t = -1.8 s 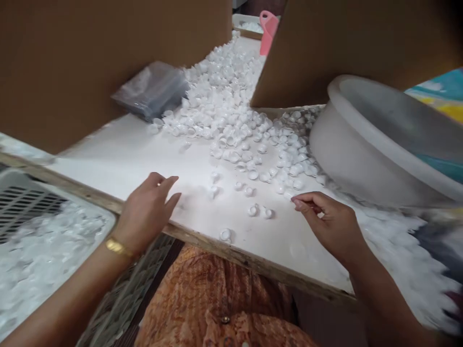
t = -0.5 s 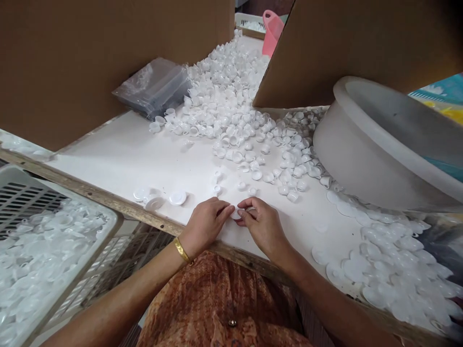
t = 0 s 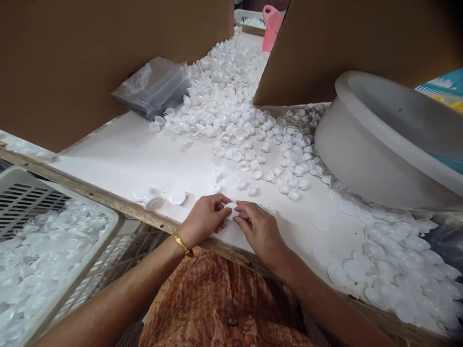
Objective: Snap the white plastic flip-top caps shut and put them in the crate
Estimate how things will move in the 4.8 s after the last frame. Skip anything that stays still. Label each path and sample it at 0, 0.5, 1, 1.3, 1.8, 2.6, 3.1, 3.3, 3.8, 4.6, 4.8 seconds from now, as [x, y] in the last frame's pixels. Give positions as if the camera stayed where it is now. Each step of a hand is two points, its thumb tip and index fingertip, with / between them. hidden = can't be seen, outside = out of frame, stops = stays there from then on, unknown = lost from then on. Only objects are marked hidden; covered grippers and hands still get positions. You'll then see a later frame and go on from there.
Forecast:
white round plastic cap: [232, 209] [232, 210] hidden hidden hidden hidden [183, 208] stops
white round plastic cap: hidden hidden hidden hidden hidden hidden [326, 256] [253, 221] [236, 205] [236, 203] [231, 205]
left hand: [232, 209]/[233, 206] [236, 211]/[234, 210] [247, 181]/[256, 167] [246, 188]/[261, 173] [247, 186]/[260, 171] [210, 191]/[209, 184] [233, 202]/[234, 197] [234, 203]/[238, 203] [234, 201]/[233, 201] [240, 188]/[241, 182] [252, 176]/[255, 165]
right hand: [238, 216]/[233, 209] [244, 226]/[232, 213] [242, 228]/[234, 218] [247, 229]/[237, 217] [246, 230]/[236, 217] [252, 222]/[243, 214] [323, 219]/[315, 213] [260, 218]/[256, 210] [246, 210]/[238, 203] [249, 223]/[237, 208] [247, 225]/[235, 211]

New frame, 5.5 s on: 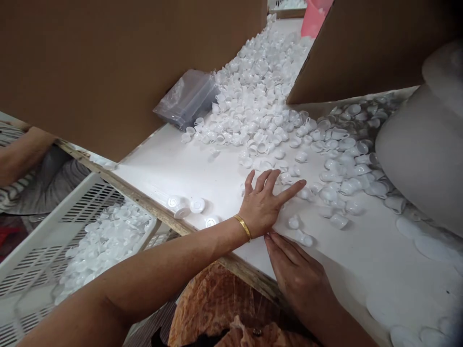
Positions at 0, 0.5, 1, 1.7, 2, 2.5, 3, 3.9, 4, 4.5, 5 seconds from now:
white round plastic cap: [233, 228] [217, 229] [216, 228] stops
white round plastic cap: hidden hidden [388, 308] [275, 229] [269, 225] [269, 225] [264, 224] [265, 224] [267, 225] hidden hidden
left hand: [275, 197]/[302, 183] [233, 186]/[235, 174] [261, 201]/[265, 191] [273, 223]/[274, 228] [268, 223]/[269, 221] [266, 224]/[267, 221] [265, 223]/[264, 218] [264, 220]/[262, 218] [265, 219]/[263, 217] [267, 203]/[262, 204] [266, 203]/[262, 202]
right hand: [281, 256]/[265, 240] [232, 252]/[223, 234] [397, 290]/[389, 272] [286, 242]/[275, 242] [281, 244]/[270, 234] [278, 243]/[266, 233] [272, 240]/[264, 232] [275, 231]/[265, 218] [274, 234]/[263, 220] [273, 243]/[261, 230] [272, 241]/[259, 229]

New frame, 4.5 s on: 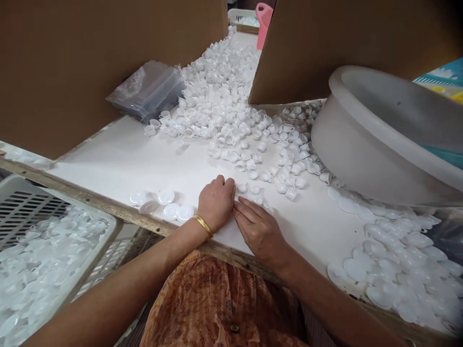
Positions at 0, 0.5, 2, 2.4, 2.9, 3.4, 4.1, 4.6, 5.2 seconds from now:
white round plastic cap: hidden hidden [264, 210] [261, 213] [256, 216] [254, 217] hidden hidden [201, 203]
left hand: [234, 187]/[231, 189] [233, 187]/[231, 188] [256, 215]/[261, 213] [258, 211]/[260, 213] [254, 216]/[254, 216] [251, 213]/[253, 208] [254, 205]/[255, 205] [227, 190]/[224, 191] [262, 208]/[264, 195]
right hand: [240, 219]/[230, 210] [240, 218]/[228, 210] [273, 219]/[270, 221] [271, 226]/[261, 222] [268, 232]/[257, 225] [267, 232]/[255, 222] [269, 236]/[255, 224] [227, 239]/[213, 224] [383, 244]/[393, 232]

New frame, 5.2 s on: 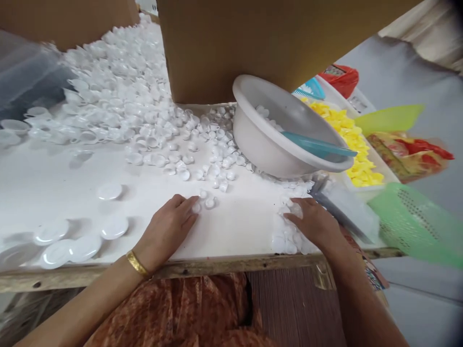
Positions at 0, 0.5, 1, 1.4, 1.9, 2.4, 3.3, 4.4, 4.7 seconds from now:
white round plastic cap: hidden hidden [246, 222] [192, 213] [191, 216] [194, 213] hidden [127, 239] [127, 239]
left hand: [193, 212]/[196, 199] [189, 218]/[194, 202] [190, 222]/[196, 208] [178, 215]/[186, 214] [185, 216]/[185, 214] [188, 213]/[186, 214] [187, 193]/[190, 188] [204, 215]/[210, 207] [135, 201]/[139, 192]
right hand: [287, 212]/[292, 201] [268, 211]/[273, 193] [247, 224]/[245, 225] [204, 221]/[196, 219] [200, 227]/[188, 222] [203, 225]/[190, 220] [195, 237]/[182, 232] [273, 240]/[273, 236] [263, 235]/[266, 234]

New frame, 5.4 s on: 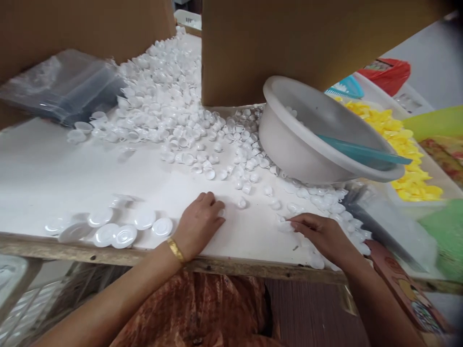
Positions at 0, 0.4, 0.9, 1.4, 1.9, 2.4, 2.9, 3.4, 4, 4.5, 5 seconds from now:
white round plastic cap: [284, 226] [271, 213] [218, 215] [217, 214] hidden hidden hidden hidden [170, 230] stops
white round plastic cap: hidden hidden hidden hidden [266, 210] [266, 210] [266, 210] [259, 210] [251, 210] [223, 206] [222, 208]
left hand: [224, 216]/[225, 211] [221, 214]/[225, 205] [216, 210]/[216, 211] [212, 210]/[211, 212] [223, 186]/[223, 174] [222, 192]/[231, 179] [225, 189]/[222, 179] [243, 204]/[249, 192] [225, 212]/[232, 204] [213, 209]/[224, 201] [220, 208]/[222, 205]
right hand: [294, 222]/[288, 224] [281, 212]/[277, 215] [221, 212]/[222, 214] [217, 211]/[222, 213] [209, 219]/[215, 220] [215, 222]/[215, 218] [214, 226]/[216, 225] [252, 218]/[246, 217] [256, 217]/[250, 205] [233, 214]/[224, 208] [231, 224]/[218, 213]

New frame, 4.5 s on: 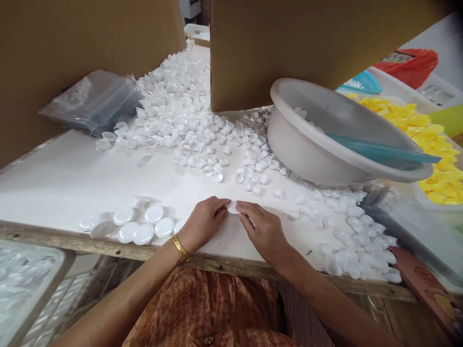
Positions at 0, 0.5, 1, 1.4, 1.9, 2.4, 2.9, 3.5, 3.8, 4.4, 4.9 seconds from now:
white round plastic cap: [233, 207] [232, 209] [233, 209] [230, 210] [231, 213] [233, 214] hidden hidden hidden [196, 234] [197, 232]
left hand: [224, 210]/[234, 203] [230, 209]/[232, 206] [231, 209]/[234, 206] [231, 212]/[230, 211] [231, 212]/[230, 212] [231, 213]/[230, 211] [237, 193]/[236, 190] [235, 198]/[236, 190] [236, 191]/[234, 177] [118, 226]/[122, 195] [138, 206]/[139, 202]
right hand: [243, 214]/[234, 209] [241, 224]/[229, 214] [240, 218]/[232, 215] [237, 223]/[228, 218] [230, 219]/[229, 193] [236, 221]/[234, 193] [242, 230]/[230, 224] [249, 235]/[233, 225] [243, 236]/[228, 229] [185, 251]/[172, 208] [142, 202]/[140, 200]

